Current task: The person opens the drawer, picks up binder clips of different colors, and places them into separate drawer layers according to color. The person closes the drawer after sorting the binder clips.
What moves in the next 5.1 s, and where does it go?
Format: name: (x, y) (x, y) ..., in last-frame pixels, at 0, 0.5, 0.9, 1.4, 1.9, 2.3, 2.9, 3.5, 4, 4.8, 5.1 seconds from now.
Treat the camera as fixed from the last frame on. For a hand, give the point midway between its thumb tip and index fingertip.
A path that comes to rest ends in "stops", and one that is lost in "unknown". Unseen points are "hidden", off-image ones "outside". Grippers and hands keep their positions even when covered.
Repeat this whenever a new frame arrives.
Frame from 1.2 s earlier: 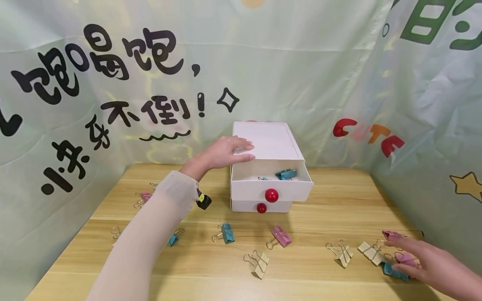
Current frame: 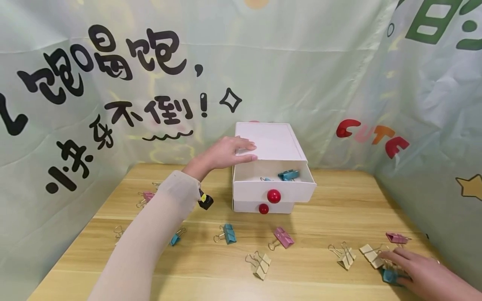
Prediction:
blue binder clip: (391, 275) (381, 277) (383, 278) (378, 271) (369, 246) (365, 236) (353, 217) (341, 199) (322, 183) (297, 168) (284, 168)
right hand: (392, 273) (379, 275) (385, 283) (380, 274) (373, 251) (368, 240) (357, 221) (345, 203) (327, 187) (299, 171) (287, 171)

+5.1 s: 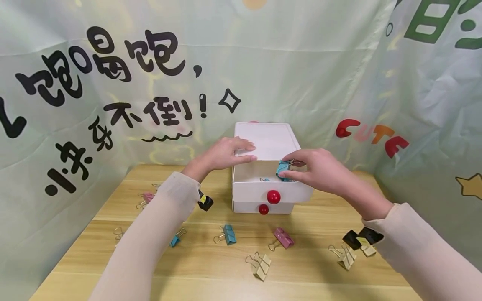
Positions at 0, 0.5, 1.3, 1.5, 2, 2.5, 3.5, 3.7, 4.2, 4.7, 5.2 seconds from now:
blue binder clip: (283, 169) (268, 171) (273, 175) stops
right hand: (286, 171) (271, 175) (284, 159) (289, 156) (294, 153) (290, 155) stops

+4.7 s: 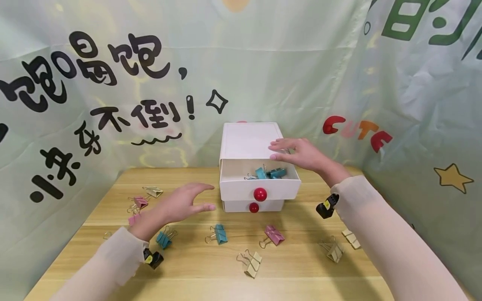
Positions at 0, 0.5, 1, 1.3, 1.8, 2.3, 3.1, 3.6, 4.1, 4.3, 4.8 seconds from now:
blue binder clip: (221, 233) (221, 233) (221, 233) (220, 232) (214, 231) (209, 223) (199, 204) (197, 191) (208, 173) (215, 169) (235, 164)
left hand: (217, 198) (221, 216) (228, 231) (226, 233) (219, 232) (214, 225) (204, 206) (200, 193) (212, 175) (219, 171) (239, 166)

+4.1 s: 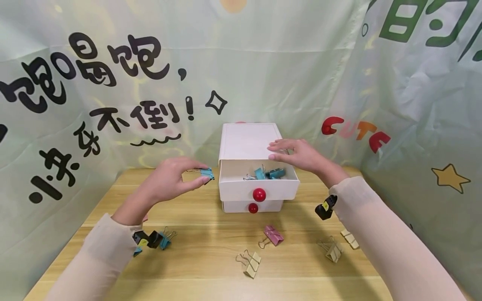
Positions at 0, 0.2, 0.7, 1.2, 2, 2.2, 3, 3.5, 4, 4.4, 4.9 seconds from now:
blue binder clip: (207, 174) (214, 169) (234, 165) (242, 172) (240, 178) stops
left hand: (211, 176) (218, 171) (238, 167) (247, 173) (226, 176) (219, 179) (198, 203) (185, 218) (179, 229) (174, 237) (171, 242)

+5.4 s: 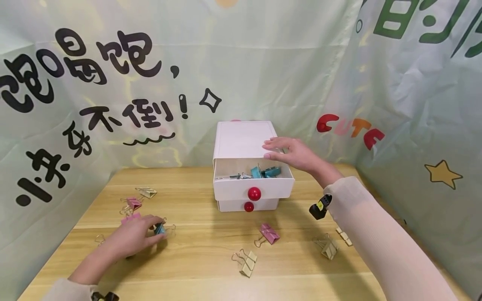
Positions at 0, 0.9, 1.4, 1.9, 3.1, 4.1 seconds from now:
blue binder clip: (160, 229) (172, 198) (185, 182) (198, 169) (234, 169) (235, 170)
left hand: (167, 230) (179, 198) (192, 183) (205, 170) (237, 168) (208, 176)

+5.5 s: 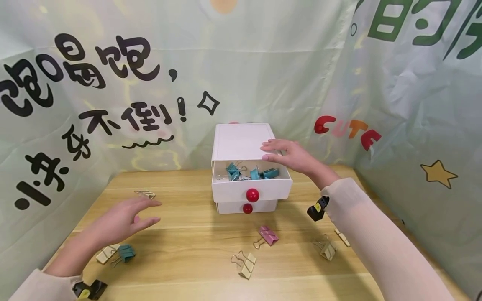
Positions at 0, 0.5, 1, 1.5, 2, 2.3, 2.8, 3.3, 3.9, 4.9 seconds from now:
blue binder clip: (127, 253) (127, 253) (127, 253) (127, 251) (132, 242) (138, 233) (153, 216) (169, 205) (188, 188) (222, 168)
left hand: (163, 213) (147, 232) (137, 249) (135, 255) (138, 245) (144, 232) (159, 218) (175, 206) (193, 190) (227, 171)

